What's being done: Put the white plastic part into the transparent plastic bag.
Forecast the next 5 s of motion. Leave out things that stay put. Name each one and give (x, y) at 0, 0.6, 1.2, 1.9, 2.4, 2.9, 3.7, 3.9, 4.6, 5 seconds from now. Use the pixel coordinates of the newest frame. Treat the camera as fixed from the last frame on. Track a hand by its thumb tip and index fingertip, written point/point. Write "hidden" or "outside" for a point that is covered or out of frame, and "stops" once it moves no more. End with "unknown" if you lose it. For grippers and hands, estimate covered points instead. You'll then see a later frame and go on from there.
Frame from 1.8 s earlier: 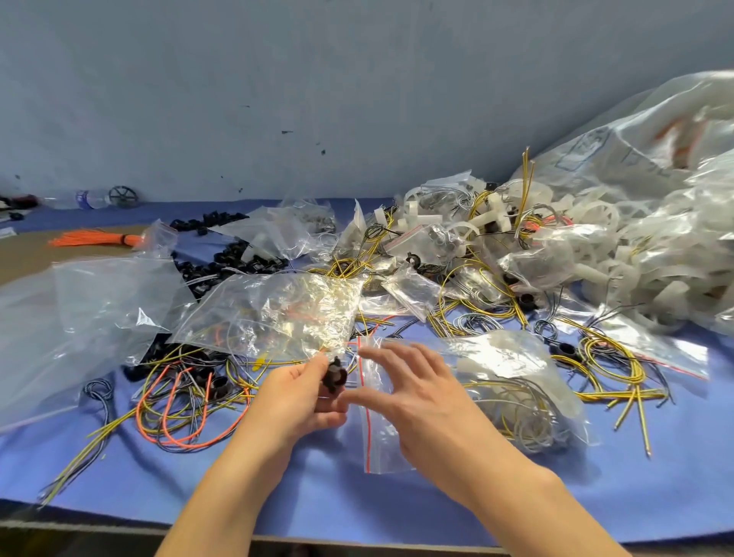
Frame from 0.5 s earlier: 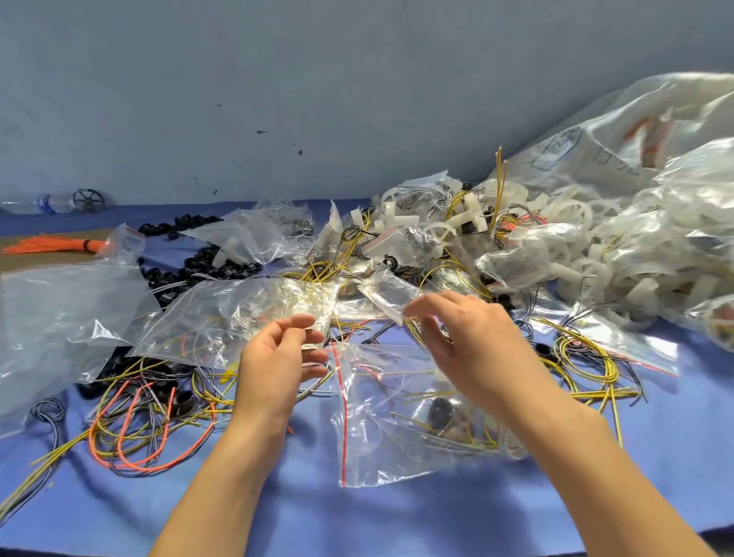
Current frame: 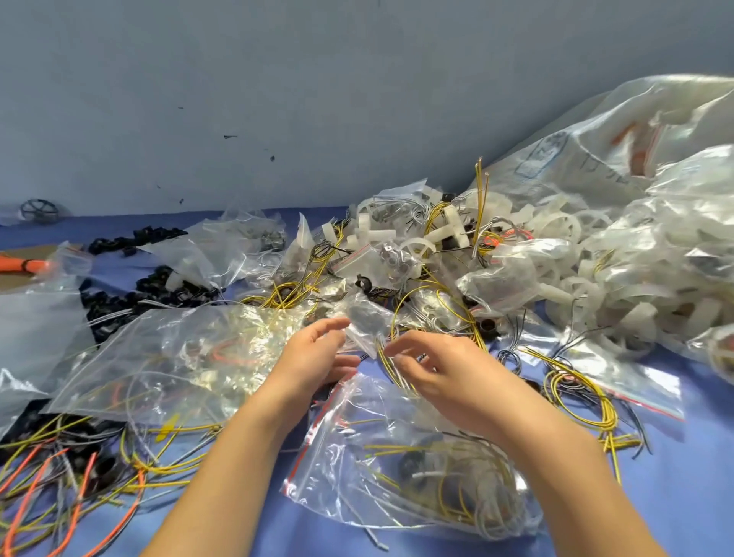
clear zip bag filled with wires and parts: (407, 462) (407, 462) (407, 462) (407, 462) (407, 462) (407, 462) (418, 482) (408, 500) (382, 476) (371, 459)
small clear pouch of parts: (365, 324) (404, 292) (392, 305) (360, 389) (352, 352) (291, 381) hidden hidden hidden hidden
left hand: (342, 335)/(353, 324) (371, 238)/(397, 237) (372, 359)/(376, 349) (357, 370)/(343, 357) (321, 335)/(337, 316) (278, 380)/(294, 369) (304, 478)/(309, 474) (307, 454)/(335, 444) (303, 438)/(329, 423) (284, 461)/(297, 473)
right hand: (393, 353)/(381, 352) (383, 328)/(400, 279) (373, 335)/(365, 339) (390, 374)/(371, 367) (392, 303)/(340, 329) (297, 357)/(316, 398) (280, 452)/(274, 456) (268, 467)/(249, 473) (323, 385)/(348, 405) (312, 352)/(328, 365)

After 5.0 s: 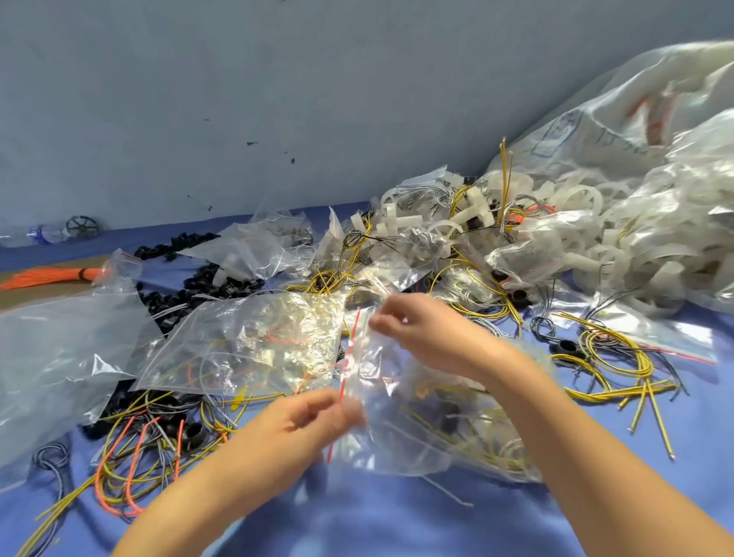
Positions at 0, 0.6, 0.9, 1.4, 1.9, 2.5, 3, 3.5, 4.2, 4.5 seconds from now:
clear zip bag filled with wires and parts: (430, 408) (500, 264) (474, 354) (464, 367) (443, 329) (438, 325) (458, 349) (459, 358) (452, 367) (437, 345)
left hand: (363, 402)/(369, 419) (321, 192)/(281, 134) (324, 260)/(286, 214) (329, 281)/(348, 290) (294, 250)/(311, 263) (326, 272)/(345, 285) (367, 275)/(377, 267) (379, 282)/(390, 265) (398, 290)/(396, 282) (340, 273)/(347, 266)
right hand: (365, 321)/(379, 334) (574, 139)/(557, 156) (523, 228)/(489, 230) (513, 232)/(484, 230) (519, 199)/(497, 198) (516, 202)/(498, 192) (407, 253)/(401, 258) (416, 258)/(411, 261) (404, 271)/(402, 273) (487, 236)/(479, 236)

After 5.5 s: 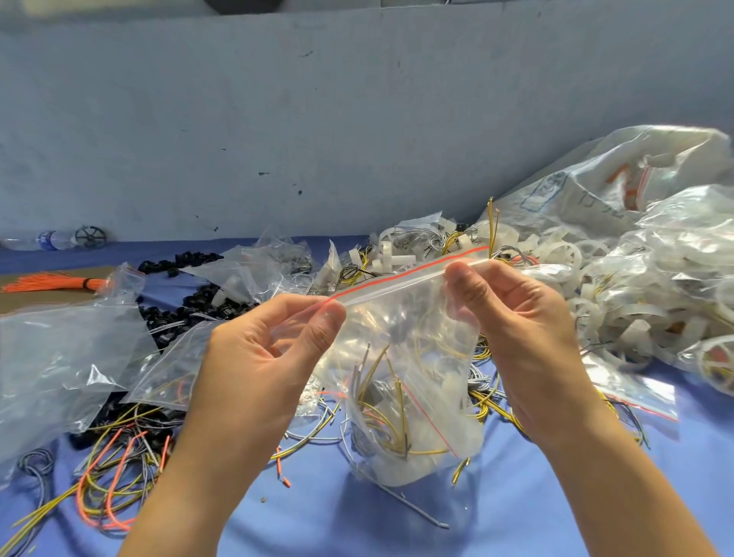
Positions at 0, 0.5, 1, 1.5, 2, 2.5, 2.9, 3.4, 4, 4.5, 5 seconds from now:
clear zip bag filled with wires and parts: (407, 370) (411, 377) (405, 388) (420, 375) (410, 394) (416, 408) (410, 420) (399, 426) (394, 417) (396, 408) (393, 403)
left hand: (342, 306)/(346, 304) (372, 308)/(370, 294) (411, 300)/(398, 312) (389, 312)/(378, 332) (327, 299)/(335, 304) (362, 310)/(362, 301) (374, 311)/(369, 301) (378, 322)/(380, 325) (375, 316)/(376, 323) (307, 311)/(302, 315) (288, 299)/(281, 305)
right hand: (453, 273)/(442, 292) (440, 286)/(428, 303) (407, 289)/(397, 290) (476, 256)/(466, 272) (468, 283)/(457, 274) (447, 298)/(443, 276) (417, 310)/(414, 312) (392, 318)/(387, 318) (391, 297)/(397, 299) (432, 288)/(446, 286) (458, 278)/(470, 280)

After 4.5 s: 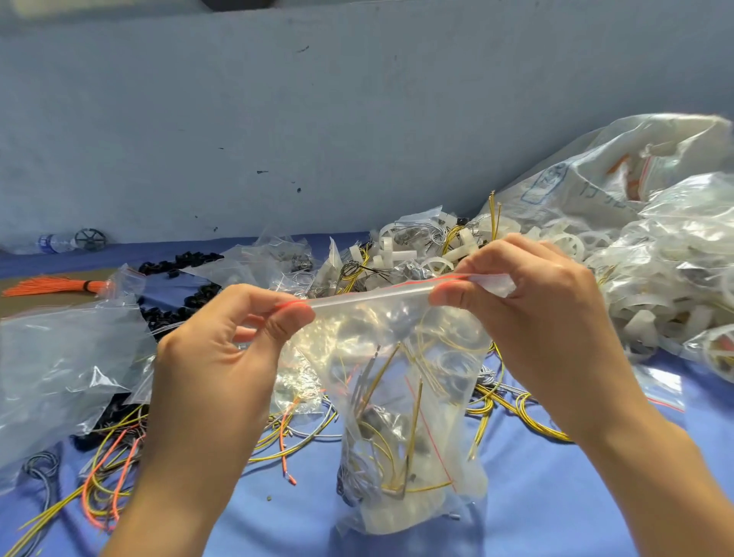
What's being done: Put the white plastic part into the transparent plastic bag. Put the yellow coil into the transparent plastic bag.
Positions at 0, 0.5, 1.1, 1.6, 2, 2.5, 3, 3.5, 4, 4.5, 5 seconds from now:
clear zip bag filled with wires and parts: (401, 402) (392, 393) (397, 398) (427, 371) (432, 367) (491, 262) (676, 218) (637, 222) stops
empty clear zip bag: (287, 373) (287, 373) (287, 373) (287, 373) (287, 373) (287, 373) (287, 373) (287, 373) (250, 367) (297, 344) (527, 418)
left hand: (308, 307)/(303, 311) (288, 295)/(281, 302) (366, 294)/(360, 297) (261, 324)/(267, 315) (452, 431)/(439, 400) (537, 305)/(543, 310) (644, 207)/(638, 202) (330, 308)/(343, 303) (169, 368)/(171, 357) (204, 354)/(205, 329) (403, 404)/(407, 388)
right hand: (435, 282)/(448, 279) (461, 270)/(472, 273) (451, 266)/(453, 271) (501, 247)/(502, 261) (517, 245)/(520, 256) (715, 271)/(720, 254) (708, 308)/(704, 289) (430, 311)/(415, 308) (318, 373)/(309, 364) (395, 332)/(377, 317) (597, 366)/(573, 348)

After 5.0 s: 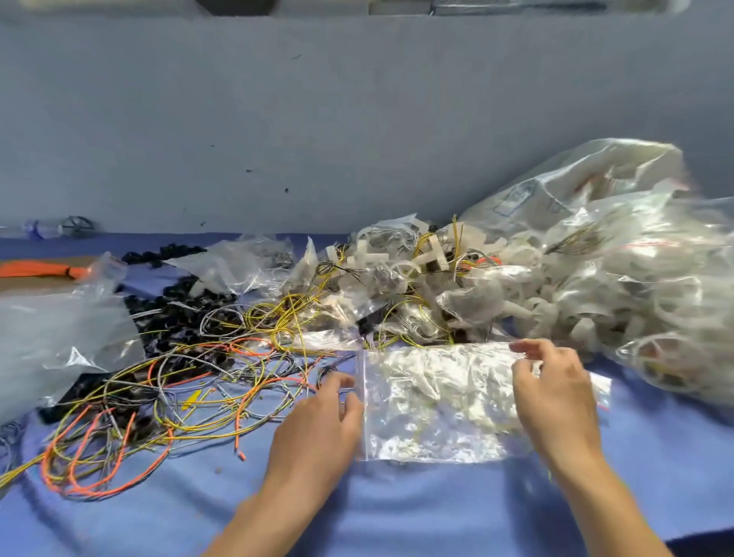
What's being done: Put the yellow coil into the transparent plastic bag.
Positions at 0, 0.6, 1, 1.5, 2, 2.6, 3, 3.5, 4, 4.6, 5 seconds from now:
empty clear zip bag: (453, 404) (458, 409) (501, 424) stops
yellow wire coil: hidden hidden hidden hidden hidden hidden hidden (335, 333) (329, 319) (336, 356) (334, 319)
left hand: (351, 391)/(358, 377) (312, 348)/(319, 343) (331, 341)/(339, 334) (333, 333)/(343, 324) (351, 332)/(360, 323) (376, 348)/(357, 346) (345, 356)/(329, 365) (295, 340)/(298, 331) (309, 328)/(315, 323) (319, 359)/(335, 344) (322, 323)/(333, 309)
right hand: (528, 364)/(511, 347) (422, 350)/(409, 335) (384, 340)/(373, 332) (381, 369)/(338, 356) (390, 395)/(355, 398) (416, 372)/(390, 375) (417, 358)/(391, 359) (402, 356)/(382, 362) (399, 341)/(382, 320) (351, 363)/(349, 362) (350, 320)/(346, 320)

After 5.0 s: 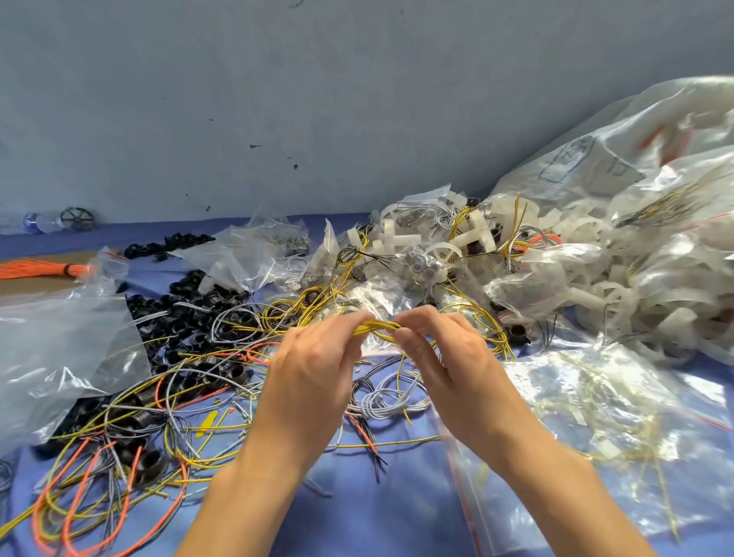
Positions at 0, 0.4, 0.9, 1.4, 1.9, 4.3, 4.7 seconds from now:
empty clear zip bag: (585, 448) (585, 448) (585, 448) (585, 448) (585, 443) (481, 457) (464, 453)
yellow wire coil: (376, 328) (380, 304) (380, 307) (417, 305) (414, 405) (498, 497) (484, 512)
left hand: (361, 334)/(372, 314) (358, 319)/(360, 313) (363, 309)/(391, 324) (406, 346)/(423, 374) (378, 450)/(400, 461) (484, 470)/(505, 473) (338, 368)/(361, 360)
right hand: (399, 332)/(391, 329) (406, 323)/(392, 326) (386, 345)/(374, 339) (409, 336)/(403, 338) (474, 422)/(431, 421) (457, 368)/(436, 367) (463, 340)/(462, 333)

